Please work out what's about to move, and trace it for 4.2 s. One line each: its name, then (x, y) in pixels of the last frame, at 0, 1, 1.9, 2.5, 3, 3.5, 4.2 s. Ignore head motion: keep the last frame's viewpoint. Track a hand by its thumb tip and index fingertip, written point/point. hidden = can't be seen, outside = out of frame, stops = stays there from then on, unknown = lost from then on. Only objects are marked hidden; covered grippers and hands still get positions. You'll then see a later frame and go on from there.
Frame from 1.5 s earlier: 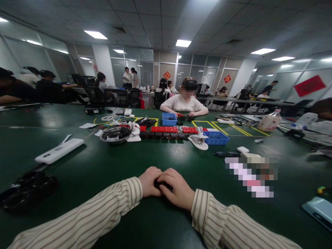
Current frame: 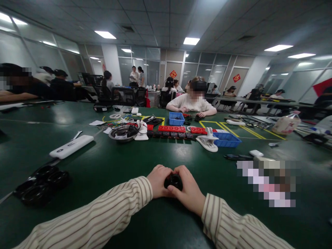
black round plastic part: (173, 182) (173, 183) (173, 183) (171, 181) (171, 165) (170, 165) (169, 168)
left hand: (176, 194)/(172, 180) (175, 196)/(171, 181) (175, 197)/(171, 182) (173, 192)/(173, 178) (172, 172)/(169, 167) (172, 176)/(171, 162) (170, 174)/(170, 168)
right hand: (169, 185)/(173, 177) (170, 184)/(173, 179) (169, 185)/(175, 178) (172, 185)/(169, 174) (169, 165)/(171, 162) (169, 166)/(170, 158) (172, 169)/(167, 165)

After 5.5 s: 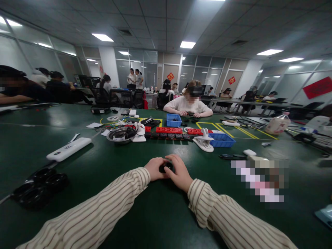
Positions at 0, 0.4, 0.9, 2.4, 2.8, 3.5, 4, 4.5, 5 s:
left hand: (170, 177)/(168, 165) (171, 176)/(165, 167) (168, 178)/(166, 167) (171, 179)/(168, 167) (168, 179)/(167, 168) (169, 178)/(166, 167) (164, 178)/(165, 170) (168, 181)/(164, 166) (165, 179)/(164, 170)
right hand: (167, 168)/(165, 159) (166, 166)/(168, 164) (167, 170)/(161, 167) (164, 169)/(167, 165) (168, 171)/(163, 168) (165, 167)/(169, 162) (168, 171)/(160, 167) (163, 172)/(167, 163) (167, 172)/(162, 166)

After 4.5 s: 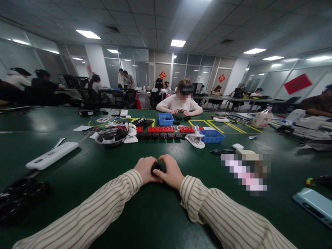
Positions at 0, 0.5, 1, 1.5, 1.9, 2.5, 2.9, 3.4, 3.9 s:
right hand: (154, 171)/(158, 162) (158, 171)/(153, 166) (154, 172)/(156, 162) (155, 174)/(150, 167) (154, 170)/(156, 166) (154, 170)/(152, 165) (151, 169)/(155, 166) (157, 174)/(149, 169) (152, 171)/(155, 166)

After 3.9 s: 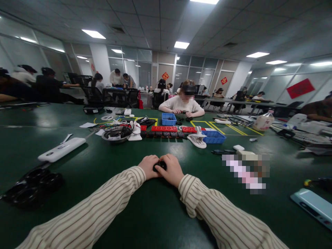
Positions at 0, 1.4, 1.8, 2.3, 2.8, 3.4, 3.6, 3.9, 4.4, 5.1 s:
left hand: (162, 174)/(160, 165) (160, 176)/(159, 168) (162, 177)/(159, 164) (159, 176)/(158, 171) (161, 178)/(157, 167) (158, 176)/(157, 173) (160, 179)/(160, 169) (164, 178)/(161, 168) (158, 176)/(157, 171) (159, 175)/(158, 168)
right hand: (157, 167)/(160, 163) (161, 169)/(157, 167) (158, 166)/(160, 159) (161, 171)/(156, 171) (156, 169)/(160, 163) (162, 172)/(157, 175) (161, 171)/(155, 169) (156, 168)/(162, 164) (160, 171)/(155, 169) (160, 168)/(158, 166)

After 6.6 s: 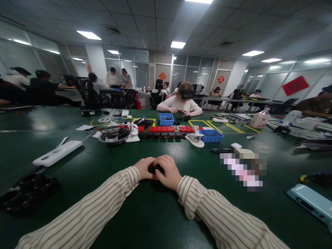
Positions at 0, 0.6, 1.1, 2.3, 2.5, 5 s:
black round plastic part: (156, 169) (156, 169) (158, 169) (158, 168) (157, 169) (168, 161)
right hand: (157, 171)/(155, 168) (159, 170)/(155, 169) (156, 168)/(157, 164) (153, 170)/(159, 166) (154, 171)/(157, 167) (166, 163)/(165, 159)

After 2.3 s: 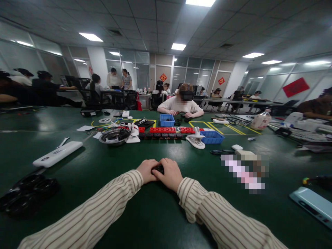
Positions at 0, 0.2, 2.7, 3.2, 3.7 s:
black round plastic part: (158, 169) (157, 170) (169, 162) stops
right hand: (154, 172)/(160, 168) (155, 173)/(158, 169) (167, 165)/(165, 160) stops

